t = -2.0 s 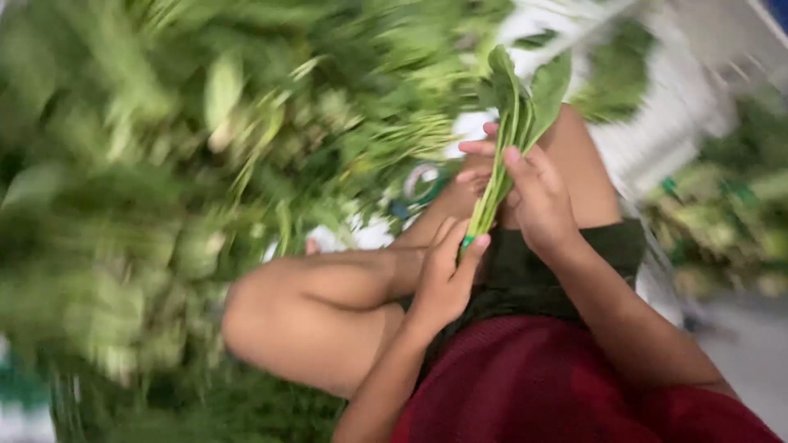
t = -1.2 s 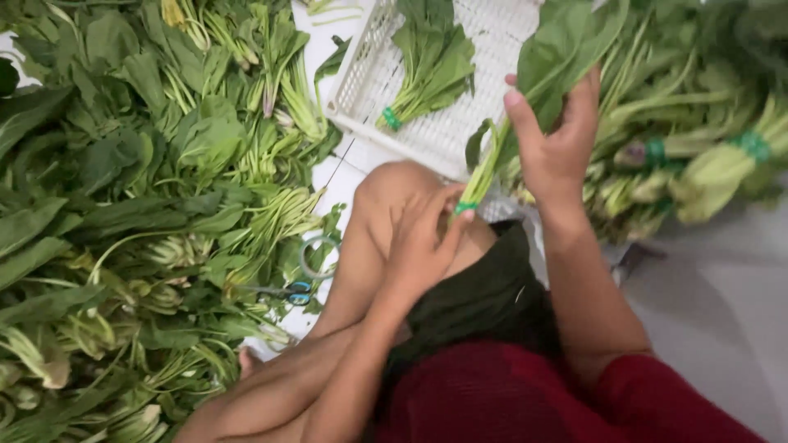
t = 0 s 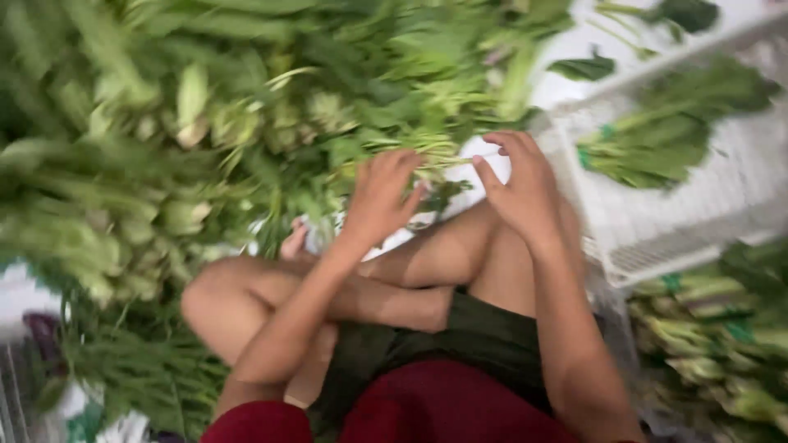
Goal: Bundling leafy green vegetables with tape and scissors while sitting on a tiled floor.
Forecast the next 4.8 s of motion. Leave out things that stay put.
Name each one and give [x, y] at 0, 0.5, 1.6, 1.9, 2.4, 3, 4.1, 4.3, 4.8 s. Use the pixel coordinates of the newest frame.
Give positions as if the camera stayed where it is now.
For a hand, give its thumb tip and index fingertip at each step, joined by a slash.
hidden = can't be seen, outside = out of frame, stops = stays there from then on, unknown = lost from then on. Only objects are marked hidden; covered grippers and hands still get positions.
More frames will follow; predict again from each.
bunch of greens with a yellowed leaf: hidden [370, 175] [362, 151] [362, 159] [329, 167] [340, 163] [322, 155] [328, 166] [314, 179]
left hand: [423, 189]/[422, 159] [293, 214]/[298, 199] [257, 217]/[268, 211] [316, 214]/[332, 208] [339, 209]/[344, 198] [331, 199]/[324, 185] [301, 178]/[317, 200] [320, 178]/[334, 185] [329, 209]/[321, 209]
right hand: [476, 161]/[483, 137] [384, 217]/[365, 167] [368, 184]/[372, 165] [362, 166]/[353, 180] [325, 192]/[342, 183] [367, 191]/[378, 159] [348, 190]/[376, 144] [318, 216]/[340, 168] [340, 214]/[337, 200]

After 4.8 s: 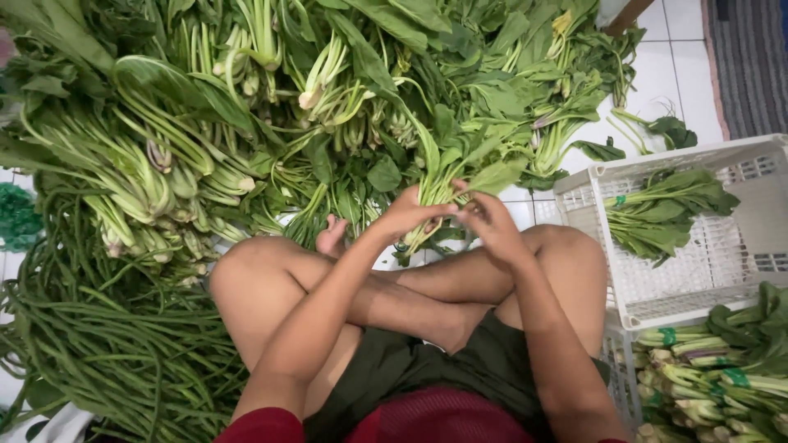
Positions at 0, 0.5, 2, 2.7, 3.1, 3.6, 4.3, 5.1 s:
bunch of greens with a yellowed leaf: [446, 180] [460, 198] [428, 173] [450, 179] [484, 203] [410, 181] [419, 169] [412, 167]
roll of green tape: [449, 241] [449, 241] [449, 241] [449, 241] [449, 241] [449, 241] [446, 218] [458, 198]
left hand: [457, 207]/[445, 205] [458, 231]/[458, 230] [442, 188]/[437, 200] [459, 217]/[450, 218] [467, 242]/[456, 243] [418, 194]/[411, 207] [433, 195]/[426, 196] [437, 187]/[430, 189]
right hand: [457, 216]/[456, 204] [468, 179]/[442, 186] [513, 197]/[505, 214] [481, 194]/[445, 197] [488, 201]/[484, 192] [441, 220]/[439, 203] [456, 207]/[457, 198] [489, 191]/[467, 196]

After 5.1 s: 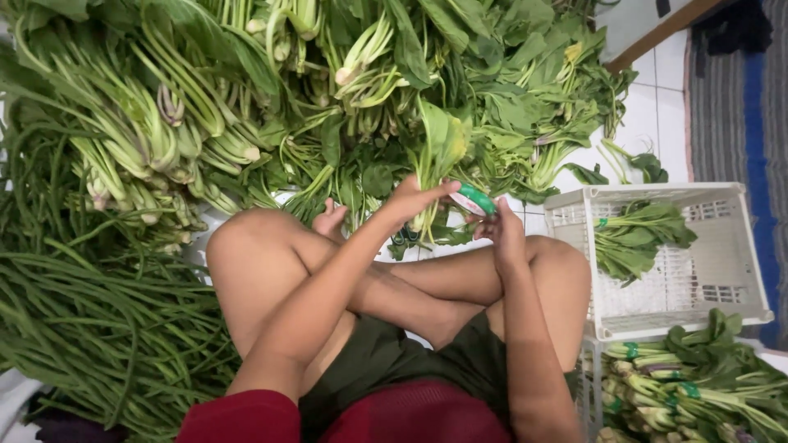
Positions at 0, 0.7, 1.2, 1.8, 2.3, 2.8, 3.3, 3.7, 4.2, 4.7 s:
roll of green tape: [472, 201] [457, 208] [460, 215] [457, 215] [460, 219] [454, 220] [448, 221] stops
left hand: [458, 186]/[446, 187] [451, 187]/[432, 189] [460, 196]/[447, 197] [457, 196]/[446, 193] [466, 203]/[453, 200] [457, 199]/[443, 197] [451, 200]/[439, 199] stops
right hand: [504, 199]/[480, 200] [459, 225]/[476, 210] [457, 217]/[470, 206] [461, 211]/[471, 228] [461, 211]/[469, 213] [466, 214]/[468, 207] [468, 211]/[466, 209] [464, 211]/[465, 207] [469, 216]/[466, 219] [463, 218]/[468, 219]

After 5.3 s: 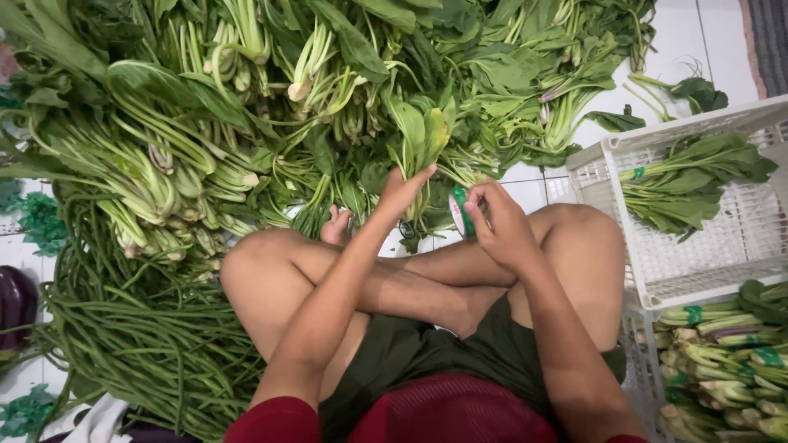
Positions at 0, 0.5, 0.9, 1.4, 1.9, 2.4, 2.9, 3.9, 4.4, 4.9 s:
bunch of greens with a yellowed leaf: [417, 154] [424, 156] [428, 161] [428, 169] [428, 166] [425, 172] [422, 169] [401, 156] [396, 151] [391, 146]
roll of green tape: [461, 212] [430, 256] [417, 244] [433, 227] [440, 220] [441, 222] [433, 218] [415, 211] [413, 210] [442, 187]
left hand: [435, 170]/[422, 174] [446, 171]/[438, 173] [455, 177]/[444, 179] [465, 190]/[439, 181] [464, 188]/[438, 185] [456, 195]/[441, 185] [460, 194]/[455, 179] [440, 176]/[430, 161] [436, 171]/[425, 160] [424, 162]/[414, 153]
right hand: [466, 206]/[472, 206] [440, 233]/[439, 240] [438, 225]/[436, 226] [462, 205]/[467, 205] [469, 194]/[474, 196] [467, 193]/[469, 195] [484, 188]/[476, 184] [426, 219]/[427, 226] [424, 220]/[430, 230] [453, 190]/[452, 179]

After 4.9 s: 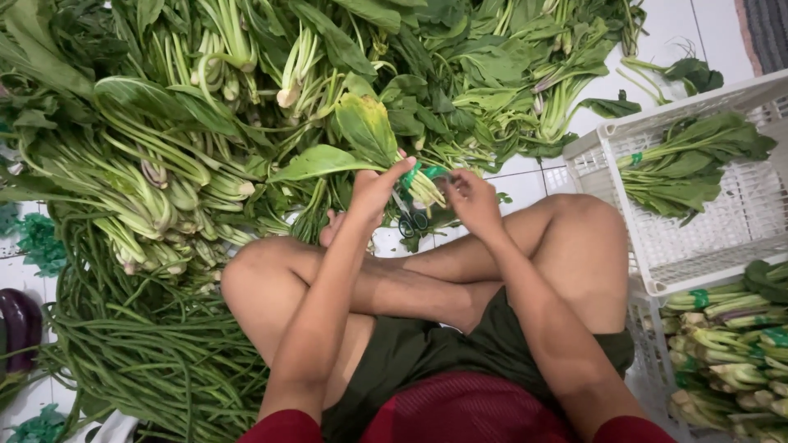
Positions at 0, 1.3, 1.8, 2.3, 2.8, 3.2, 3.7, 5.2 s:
bunch of greens with a yellowed leaf: [379, 148] [412, 168] [412, 166] [410, 162] [403, 163] [407, 161] [390, 145] [372, 149]
roll of green tape: [433, 185] [458, 172] [459, 168] [454, 173] [453, 176] [444, 185] [434, 190] [430, 177]
scissors with blue and black handles: [410, 218] [410, 218] hidden hidden hidden hidden hidden [434, 222]
left hand: [413, 161]/[402, 152] [437, 195]/[429, 188] [434, 188]/[431, 202] [428, 195]/[426, 188] [428, 193]/[418, 185] [409, 197]/[392, 174] [403, 177]/[385, 154] [392, 178]/[370, 151]
right hand: [445, 187]/[443, 176] [483, 156]/[484, 143] [482, 153]/[487, 141] [479, 156]/[483, 143] [476, 162]/[480, 150] [465, 178]/[467, 169] [409, 239]/[415, 215] [444, 234]/[440, 229]

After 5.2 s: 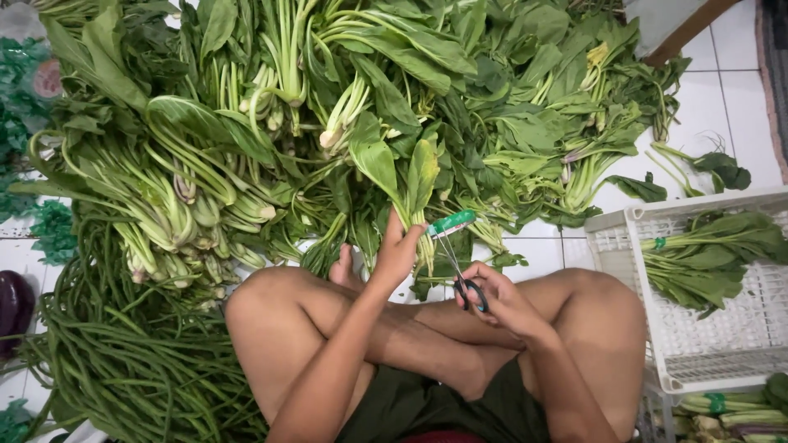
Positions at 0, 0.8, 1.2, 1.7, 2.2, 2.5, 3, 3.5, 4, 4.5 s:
bunch of greens with a yellowed leaf: [406, 194] [415, 195] [412, 197] [418, 195] [474, 224] [534, 262] [716, 280] outside outside [756, 249]
roll of green tape: [452, 224] [459, 227] [455, 270] stops
scissors with blue and black handles: [462, 278] [452, 269] [455, 263] [468, 266] [476, 265] [481, 264] [489, 263] stops
left hand: [423, 226]/[403, 194] [435, 226]/[413, 198] [425, 222]/[411, 196] [425, 234]/[423, 204] [470, 280]/[458, 236] [499, 312]/[493, 269] [672, 336]/[682, 283] outside [707, 272]/[716, 252] [483, 274]/[479, 253]
right hand: [467, 290]/[462, 283] [450, 283]/[454, 269] [450, 279]/[461, 266] [468, 278]/[468, 268] [494, 262]/[494, 241] [497, 293]/[503, 262] [618, 301]/[658, 277] outside [747, 244]/[736, 257] [537, 237]/[535, 221]

